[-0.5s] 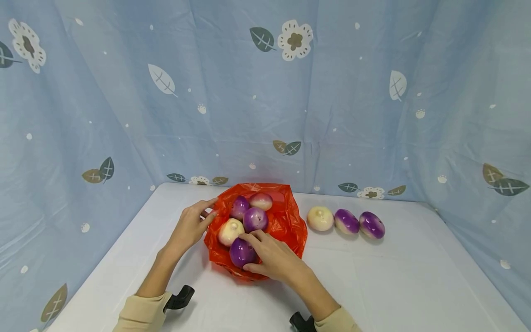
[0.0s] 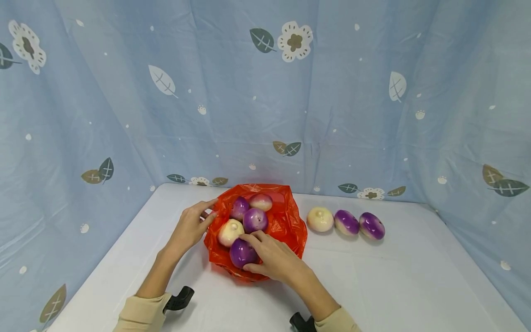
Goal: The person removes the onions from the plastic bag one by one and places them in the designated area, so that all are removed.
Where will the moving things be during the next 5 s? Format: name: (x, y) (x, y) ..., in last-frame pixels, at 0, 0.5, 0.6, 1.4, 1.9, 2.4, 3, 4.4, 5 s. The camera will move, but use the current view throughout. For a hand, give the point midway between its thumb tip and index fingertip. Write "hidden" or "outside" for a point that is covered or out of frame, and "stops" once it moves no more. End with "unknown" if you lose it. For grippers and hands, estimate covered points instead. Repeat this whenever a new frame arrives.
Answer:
large purple onion: (244, 253) (247, 252) (249, 252) (266, 245) (279, 245) (302, 237) (322, 230) (381, 223) (399, 224)
right hand: (239, 256) (242, 255) (244, 255) (261, 249) (275, 248) (300, 241) (321, 234) (383, 225) (401, 226)

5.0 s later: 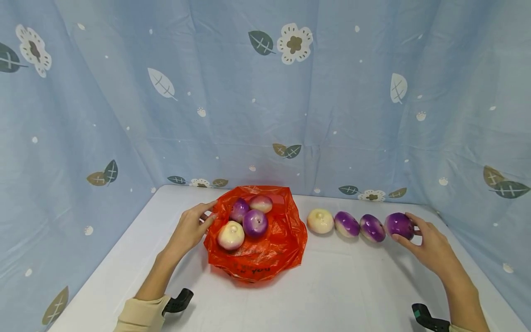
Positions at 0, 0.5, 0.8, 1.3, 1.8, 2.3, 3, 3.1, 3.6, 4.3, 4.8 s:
right hand: (402, 228) (404, 234) (404, 235) (404, 235) (403, 230) (377, 226) (327, 228) (319, 228) (289, 230) (266, 229) (255, 225)

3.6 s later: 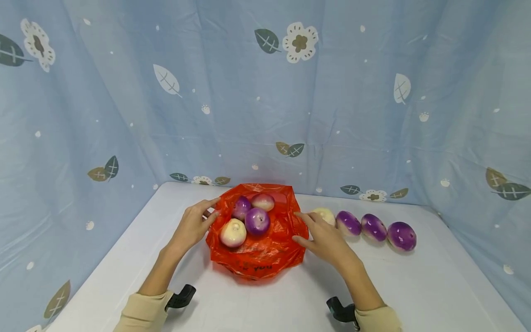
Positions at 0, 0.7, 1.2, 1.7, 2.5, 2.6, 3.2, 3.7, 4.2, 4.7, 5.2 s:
medium purple onion: (257, 221) (257, 221) (257, 221) (256, 221) (257, 221) (257, 221) (264, 224) (277, 222) (291, 226) (312, 233) (320, 239)
right hand: (292, 228) (269, 227) (258, 223) (251, 223) (252, 224) (252, 224) (260, 226) (274, 226) (290, 230) (311, 238) (318, 242)

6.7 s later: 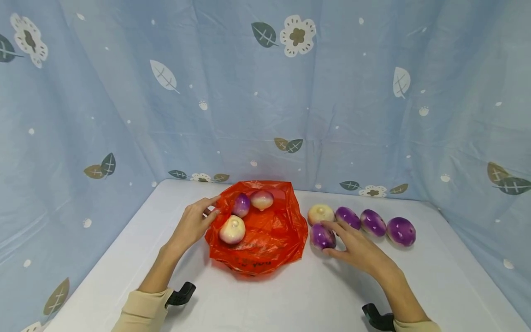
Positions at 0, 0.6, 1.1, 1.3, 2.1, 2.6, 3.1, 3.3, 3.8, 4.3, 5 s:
right hand: (323, 240) (319, 237) (309, 232) (301, 230) (269, 236) (246, 239) (233, 234) (229, 234) (228, 234) (230, 234) (239, 238)

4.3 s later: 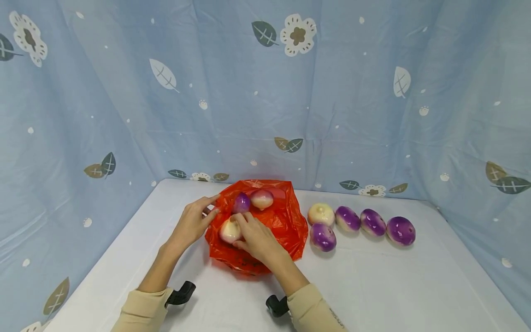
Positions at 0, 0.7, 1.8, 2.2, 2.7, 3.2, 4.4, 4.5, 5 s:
cream onion with purple underside: (232, 230) (241, 233) (270, 231) (280, 231) (294, 230) (315, 226) (349, 236) (350, 238) (353, 243)
right hand: (229, 234) (239, 238) (268, 238) (279, 238) (294, 237) (316, 234) (352, 241) (353, 242) (354, 248)

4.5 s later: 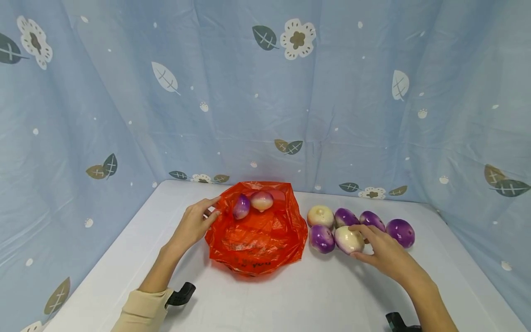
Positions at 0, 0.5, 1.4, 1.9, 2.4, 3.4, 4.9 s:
right hand: (352, 244) (353, 250) (353, 251) (353, 251) (353, 248) (351, 237) (283, 230)

